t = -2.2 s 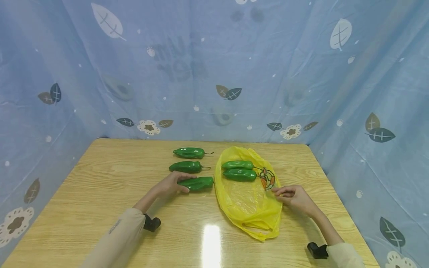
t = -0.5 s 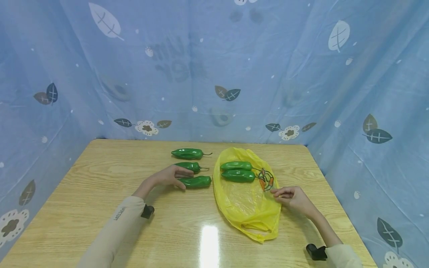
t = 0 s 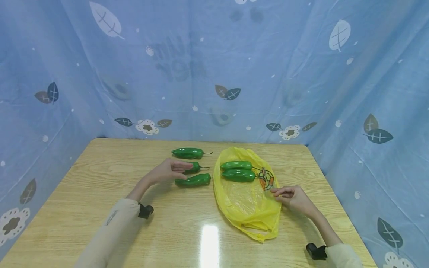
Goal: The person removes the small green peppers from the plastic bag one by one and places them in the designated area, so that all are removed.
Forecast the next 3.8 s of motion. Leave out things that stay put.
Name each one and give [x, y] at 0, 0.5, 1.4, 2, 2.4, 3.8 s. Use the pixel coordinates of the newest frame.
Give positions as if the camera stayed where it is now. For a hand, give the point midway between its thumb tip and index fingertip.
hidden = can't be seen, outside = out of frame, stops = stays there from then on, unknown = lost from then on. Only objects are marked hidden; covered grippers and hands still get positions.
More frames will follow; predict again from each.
left hand: [191, 172] [203, 182] [214, 210] [230, 210] [239, 199] [245, 178]

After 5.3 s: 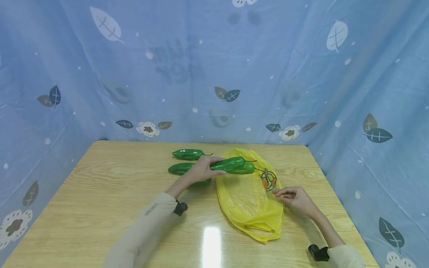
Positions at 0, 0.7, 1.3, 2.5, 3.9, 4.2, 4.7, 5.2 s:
dark green pepper with stem: [227, 165] [208, 163] [202, 184] [191, 204] [191, 197] [191, 198] [189, 201] [189, 201]
left hand: [227, 167] [208, 166] [201, 186] [192, 207] [190, 200] [189, 200] [187, 189] [200, 210]

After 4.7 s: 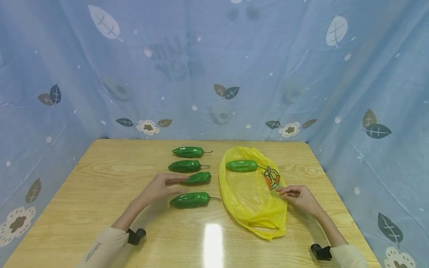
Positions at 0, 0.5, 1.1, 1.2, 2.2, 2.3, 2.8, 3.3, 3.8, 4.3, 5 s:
light green pepper: [241, 165] [241, 165] [241, 165] [241, 165] [241, 165] [241, 165] [241, 165] [243, 165] [244, 165] [242, 160] [214, 175]
left hand: [187, 186] [200, 207] [229, 221] [233, 215] [252, 163] [253, 161] [250, 163] [242, 167] [242, 166] [239, 165] [212, 178]

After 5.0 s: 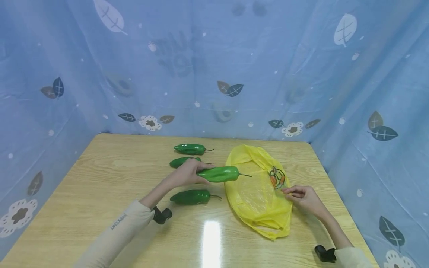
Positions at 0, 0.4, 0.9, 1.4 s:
light green pepper: [219, 174] [211, 200] [208, 221] [201, 233]
left hand: [214, 176] [205, 203] [202, 223] [195, 236]

